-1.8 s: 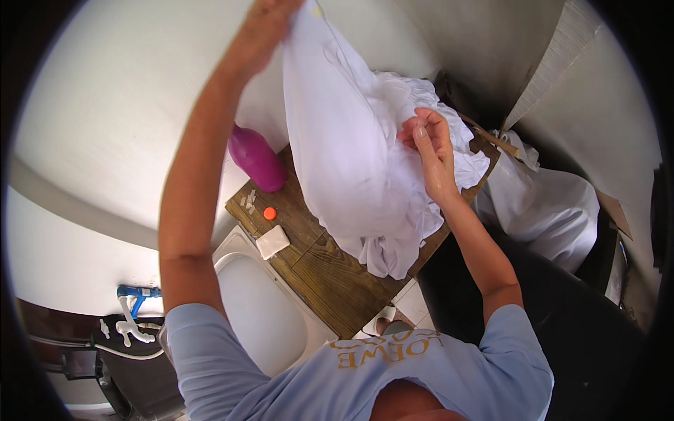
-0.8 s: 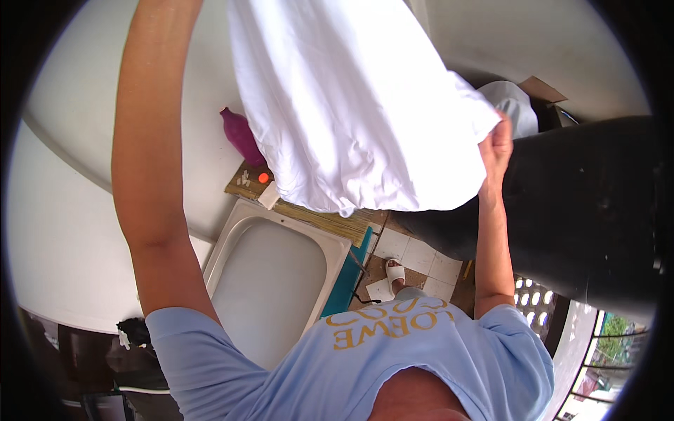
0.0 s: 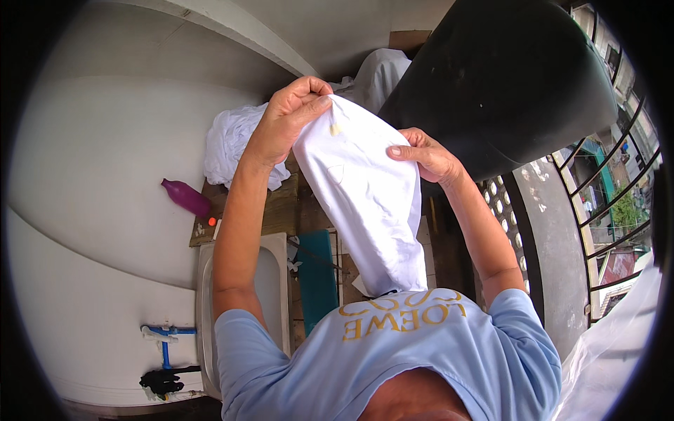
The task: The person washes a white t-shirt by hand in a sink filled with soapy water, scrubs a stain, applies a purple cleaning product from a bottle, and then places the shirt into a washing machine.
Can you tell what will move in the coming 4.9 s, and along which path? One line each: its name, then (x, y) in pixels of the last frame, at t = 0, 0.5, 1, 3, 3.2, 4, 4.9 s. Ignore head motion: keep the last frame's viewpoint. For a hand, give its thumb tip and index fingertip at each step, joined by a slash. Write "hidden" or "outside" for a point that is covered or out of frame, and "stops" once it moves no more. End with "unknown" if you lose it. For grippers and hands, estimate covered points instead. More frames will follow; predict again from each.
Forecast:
white t-shirt with yellow stain: (363, 184) (381, 216) (330, 212) (371, 266) (374, 263) (385, 270) (341, 234)
left hand: (329, 102)/(332, 98) (332, 173)/(329, 173) (290, 146)/(295, 143) (298, 246)/(298, 240) (295, 240)/(295, 235) (338, 239)/(338, 237) (328, 211)/(328, 222)
right hand: (387, 147)/(369, 146) (394, 183)/(396, 189) (395, 239)/(393, 228) (467, 254)/(462, 246) (460, 258)/(454, 251) (462, 257)/(456, 254) (361, 197)/(360, 201)

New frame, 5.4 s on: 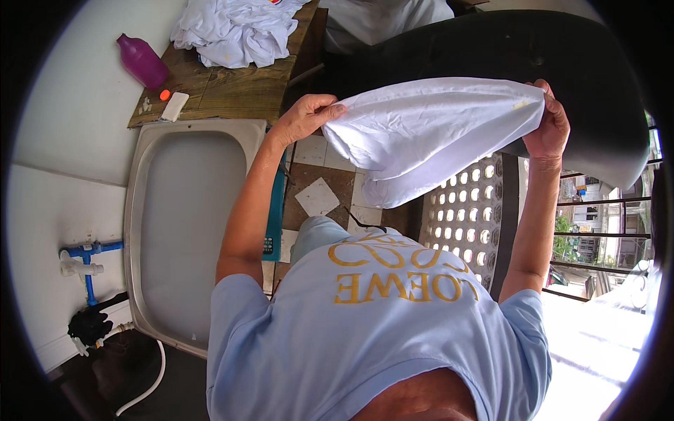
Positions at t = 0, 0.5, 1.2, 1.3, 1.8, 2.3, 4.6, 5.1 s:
white t-shirt with yellow stain: (427, 128) (409, 157) (434, 133) (435, 131) (423, 146) (416, 155) (103, 189) (130, 181)
left hand: (349, 109)/(336, 119) (442, 119)/(418, 118) (389, 71)/(376, 76) (388, 78)/(376, 75) (431, 119)/(427, 119) (419, 124)/(421, 127) unknown
right hand: (544, 95)/(535, 91) (467, 120)/(462, 121) (544, 107)/(535, 100) (537, 105)/(526, 97) (470, 88)/(459, 77) (458, 109)/(449, 92) (142, 42)/(152, 56) (130, 97)/(129, 120)

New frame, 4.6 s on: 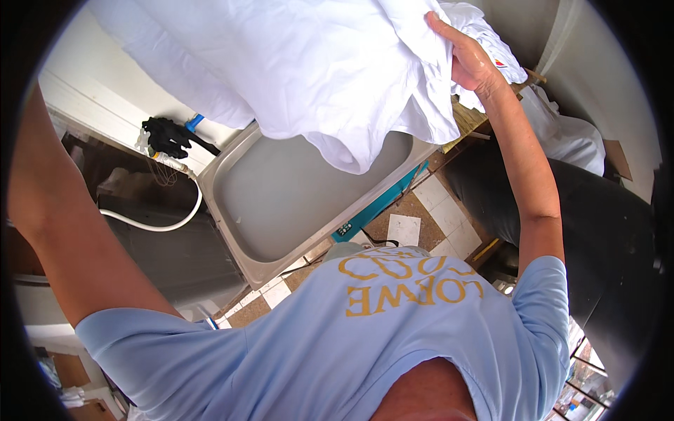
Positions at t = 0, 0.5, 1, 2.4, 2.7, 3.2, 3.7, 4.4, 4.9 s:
white t-shirt with yellow stain: (305, 68) (312, 86) (316, 103) (325, 165) (339, 164) (331, 154) (331, 157) (324, 156) (321, 151)
right hand: (429, 18)/(414, 29) (365, 35)/(348, 47) (359, 55)/(345, 54) (307, 135)/(303, 134) (241, 215)/(239, 211) (234, 210)/(233, 210) (343, 60)/(341, 57) (288, 130)/(287, 141) (289, 135)/(296, 140)

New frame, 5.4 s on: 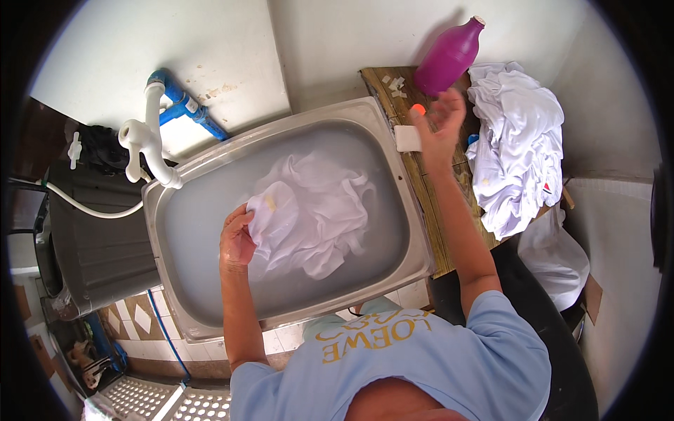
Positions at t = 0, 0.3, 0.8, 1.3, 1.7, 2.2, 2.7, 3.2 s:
white t-shirt with yellow stain: (311, 216) (305, 218) (304, 221) (284, 240) (277, 245) (286, 240) (288, 238) (277, 216)
purple bottle: (449, 58) (463, 63) (387, 78) (248, 216) (240, 213) (235, 209) (238, 209) (333, 144)
left hand: (251, 212)/(264, 199) (252, 211)/(261, 199) (229, 233)/(230, 216) (207, 242)/(201, 221) (209, 238)/(202, 219) (219, 232)/(213, 212) (217, 231)/(210, 212) (190, 218)/(191, 199)
right hand: (411, 113)/(447, 92) (436, 72)/(479, 62) (379, 118)/(396, 73) (290, 218)/(256, 180) (282, 216)/(248, 179) (282, 206)/(246, 174) (289, 212)/(254, 174) (330, 193)/(356, 125)

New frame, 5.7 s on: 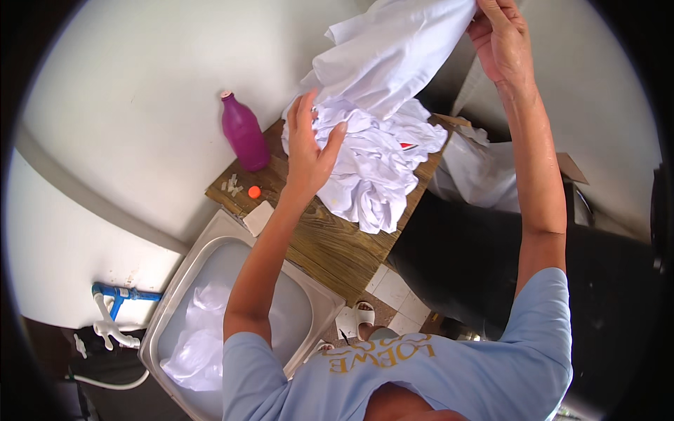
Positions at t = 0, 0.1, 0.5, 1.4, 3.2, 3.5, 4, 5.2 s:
white t-shirt with colorful logo: (390, 58) (410, 59) (550, 237) (496, 404) (463, 360) (471, 360) (468, 346) (448, 338)
left hand: (343, 132)/(320, 99) (370, 115)/(342, 74) (546, 132)/(531, 118) (572, 377)/(595, 324) (464, 330)/(471, 315) (447, 317)/(467, 312) (475, 258)/(459, 264) (424, 184)/(429, 186)

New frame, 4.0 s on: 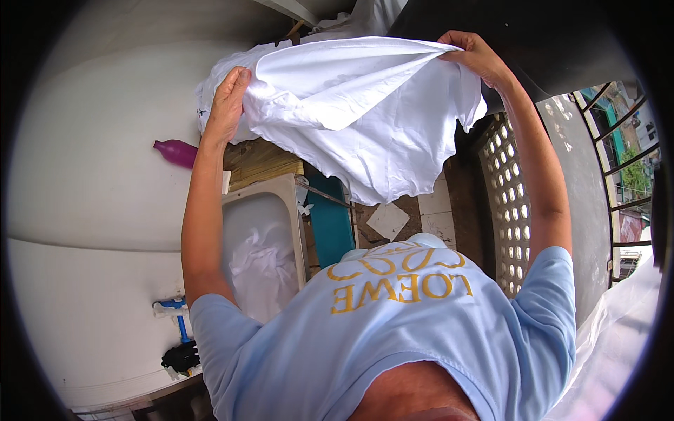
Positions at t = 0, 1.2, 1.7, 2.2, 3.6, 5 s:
white t-shirt with colorful logo: (363, 111) (335, 118) (333, 122) (321, 118) (305, 100) (363, 98)
left hand: (246, 69)/(256, 79) (193, 81)/(211, 78) (189, 83)/(210, 77) (175, 80)/(189, 78) (176, 112)/(186, 104) (343, 61)/(318, 48)
right hand: (440, 56)/(435, 51) (447, 80)/(441, 82) (449, 83)/(440, 77) (418, 44)/(412, 44) outside (341, 32)/(328, 30)

